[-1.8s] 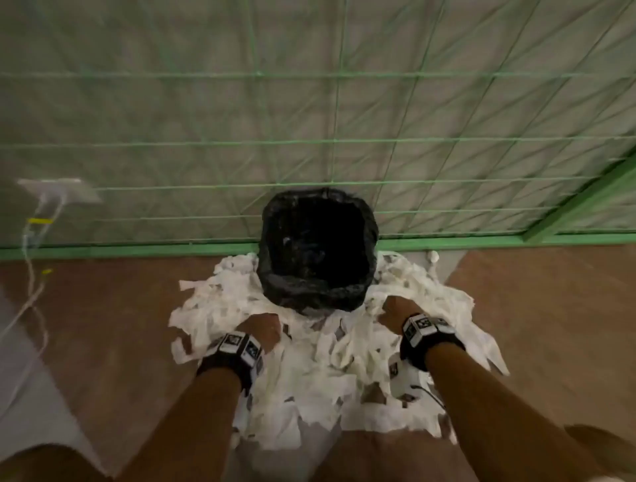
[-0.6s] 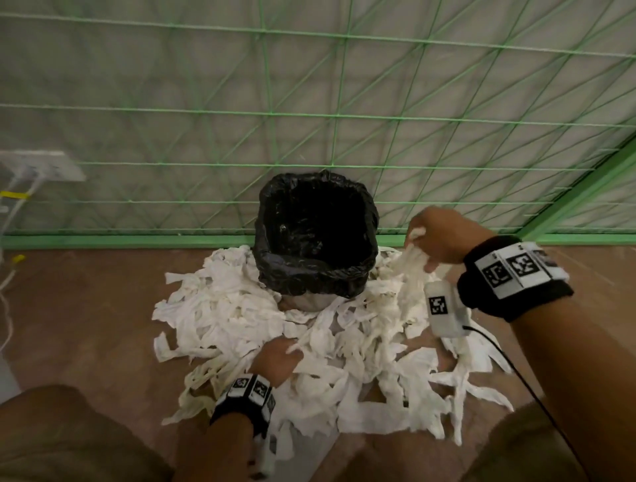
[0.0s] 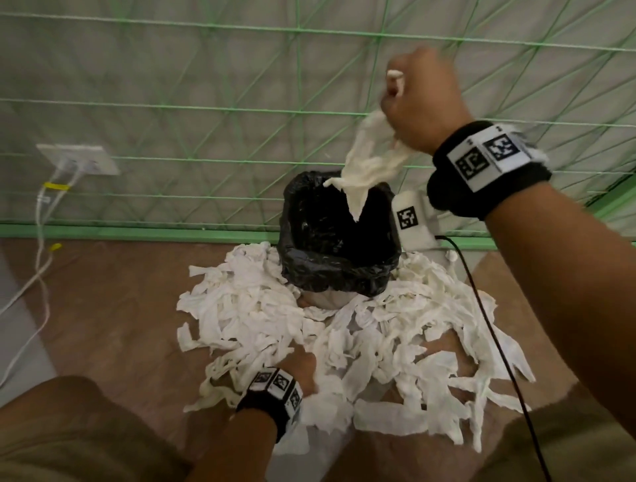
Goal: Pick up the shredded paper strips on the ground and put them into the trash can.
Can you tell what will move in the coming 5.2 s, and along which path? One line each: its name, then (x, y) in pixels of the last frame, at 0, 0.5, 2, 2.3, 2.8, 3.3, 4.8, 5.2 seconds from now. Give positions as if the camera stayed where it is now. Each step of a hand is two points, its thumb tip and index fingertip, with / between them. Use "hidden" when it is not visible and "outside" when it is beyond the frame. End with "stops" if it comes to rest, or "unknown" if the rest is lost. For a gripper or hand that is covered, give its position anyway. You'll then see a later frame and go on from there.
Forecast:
bunch of white paper strips: (368, 164) (320, 251) (320, 251) (320, 251) (320, 251) (320, 251) hidden hidden
bunch of long white paper strips: hidden hidden (329, 346) (339, 347) (373, 235) (362, 158) (331, 243) (331, 243)
left hand: (318, 382)/(307, 368) (312, 380)/(293, 357) (234, 243)/(242, 263) (312, 363)/(310, 340) (295, 351)/(286, 335) (273, 358)/(275, 333) (316, 107)/(330, 97) (338, 199)/(351, 199)
right hand: (394, 96)/(389, 98) (329, 183)/(334, 199) (340, 357)/(329, 353) (352, 316)/(354, 322) (374, 128)/(379, 158) (347, 81)/(347, 102) (339, 379)/(352, 359) (343, 332)/(350, 345)

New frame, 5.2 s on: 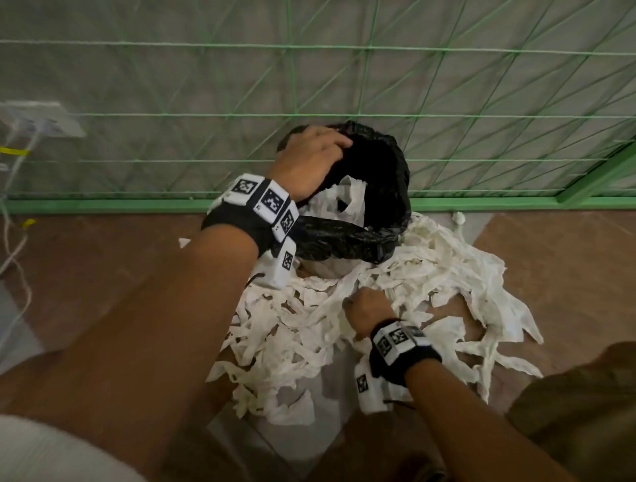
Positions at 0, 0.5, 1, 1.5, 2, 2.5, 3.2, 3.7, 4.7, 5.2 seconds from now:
crumpled white paper strip: (350, 310) (379, 177) (339, 172) (336, 192) (336, 192) hidden hidden hidden hidden hidden
wide white paper piece: hidden hidden hidden (295, 307) (277, 232) (333, 177) (334, 194) (334, 194) hidden hidden
twisted white paper strip: hidden hidden hidden hidden hidden hidden (391, 180) (343, 156) hidden hidden
crumpled white paper strip: hidden hidden hidden hidden hidden hidden hidden hidden (265, 148) (344, 157)
left hand: (340, 153)/(354, 154) (282, 291)/(285, 277) (313, 315)/(308, 320) (287, 283)/(278, 286) (265, 186)/(277, 177) (345, 115)/(332, 105) (243, 249)/(239, 242) (238, 306)/(234, 291) (242, 128)/(232, 99) (342, 157)/(339, 118)
right hand: (347, 302)/(355, 315) (367, 170)/(370, 177) (343, 143)/(340, 142) (439, 247)/(434, 249) (343, 337)/(334, 318) (343, 296)/(342, 290) (386, 145)/(374, 162) (332, 125)/(332, 126) (408, 314)/(408, 300) (429, 279)/(435, 280)

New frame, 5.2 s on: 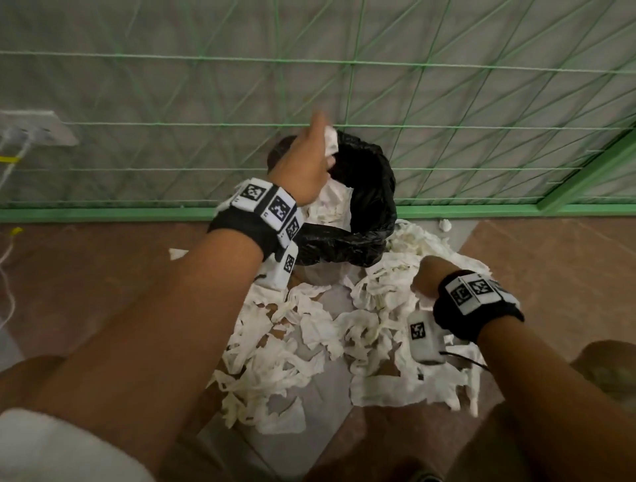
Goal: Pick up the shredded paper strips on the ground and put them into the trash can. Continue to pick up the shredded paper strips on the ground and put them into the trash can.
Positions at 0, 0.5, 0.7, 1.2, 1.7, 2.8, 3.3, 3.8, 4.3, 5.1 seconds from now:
crumpled white paper strip: (331, 164) (325, 201) hidden hidden hidden hidden hidden hidden hidden hidden
bunch of white paper strips: hidden hidden hidden hidden (356, 323) (430, 195) (360, 72) (341, 202) (341, 202) hidden
small white paper scrap: hidden hidden hidden hidden hidden hidden hidden (218, 231) (317, 110) hidden
left hand: (330, 164)/(326, 127) (238, 171)/(239, 180) (271, 256)/(270, 260) (311, 333)/(317, 321) (320, 214)/(308, 239) (304, 341)/(313, 310) (276, 323)/(288, 298) (225, 241)/(225, 233) (318, 112)/(334, 104) unknown
right hand: (416, 282)/(422, 283) (426, 35)/(429, 82) (340, 128)/(342, 133) (392, 293)/(390, 292) (358, 331)/(351, 314) (413, 160)/(413, 166) (369, 30)/(360, 30) (353, 169)/(347, 164) (398, 210)/(399, 189) unknown

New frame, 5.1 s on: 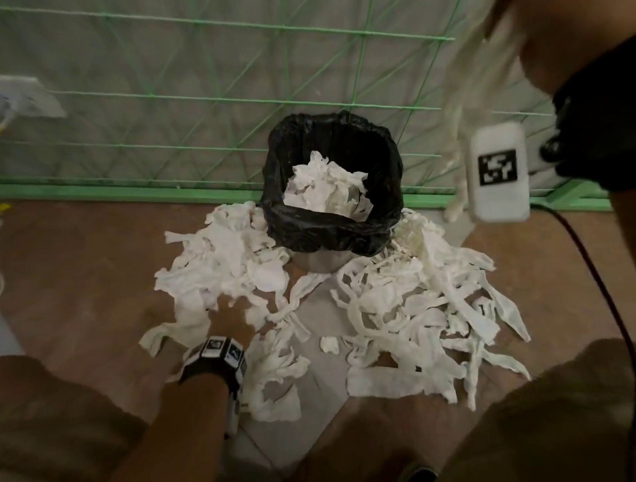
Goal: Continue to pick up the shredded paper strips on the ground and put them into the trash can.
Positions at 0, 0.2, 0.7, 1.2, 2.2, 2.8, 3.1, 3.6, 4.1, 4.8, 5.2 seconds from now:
ragged white paper strip: hidden hidden hidden (357, 140) (340, 178) hidden hidden hidden hidden hidden hidden
bunch of white paper strips: hidden hidden hidden (358, 314) (426, 183) (323, 187) (337, 189) hidden hidden hidden hidden
wide white paper strip: hidden hidden hidden hidden hidden (293, 295) (258, 261) (359, 148) (343, 183) stops
white paper wad with strip: (329, 345) (329, 345) (329, 345) (329, 345) (329, 345) (329, 345) (329, 345) (325, 342) (343, 323) (340, 89) hidden

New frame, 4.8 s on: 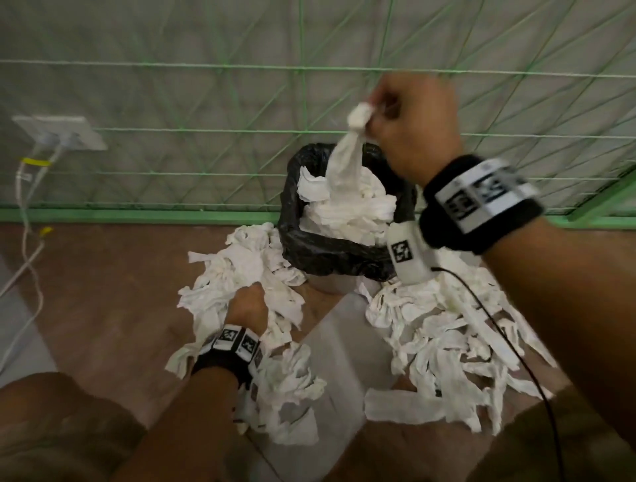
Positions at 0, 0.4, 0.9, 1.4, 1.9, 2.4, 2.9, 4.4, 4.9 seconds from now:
torn white paper piece: hidden (270, 158) (367, 181) (355, 176) (355, 176) hidden hidden hidden hidden
flat wide white paper strip: (402, 406) (402, 406) (396, 407) (432, 331) (393, 156) (359, 185) hidden hidden hidden
wide white paper piece: hidden hidden hidden hidden hidden hidden (258, 259) (350, 216) hidden
left hand: (257, 294)/(258, 293) (254, 165)/(251, 154) (376, 210)/(357, 190) (369, 250)/(359, 241) (264, 249)/(258, 242) (253, 296)/(251, 293) (254, 212)/(256, 223) unknown
right hand: (373, 116)/(365, 111) (442, 200)/(429, 190) (409, 409)/(401, 378) (427, 299)/(432, 299) (401, 104)/(384, 111) (456, 210)/(452, 212) (438, 314)/(446, 313) unknown

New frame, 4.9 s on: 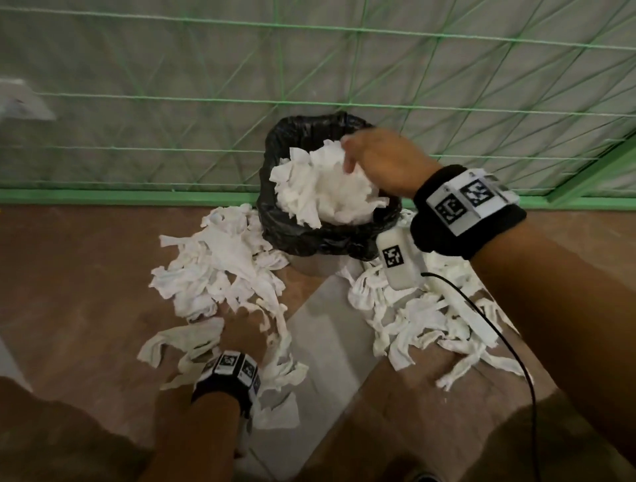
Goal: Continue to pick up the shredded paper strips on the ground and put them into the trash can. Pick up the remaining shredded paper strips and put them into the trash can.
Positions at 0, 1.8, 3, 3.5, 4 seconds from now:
bunch of white paper strips: hidden hidden (455, 212) (422, 83) (339, 179)
thin white paper strip: hidden hidden hidden (251, 276) (247, 146)

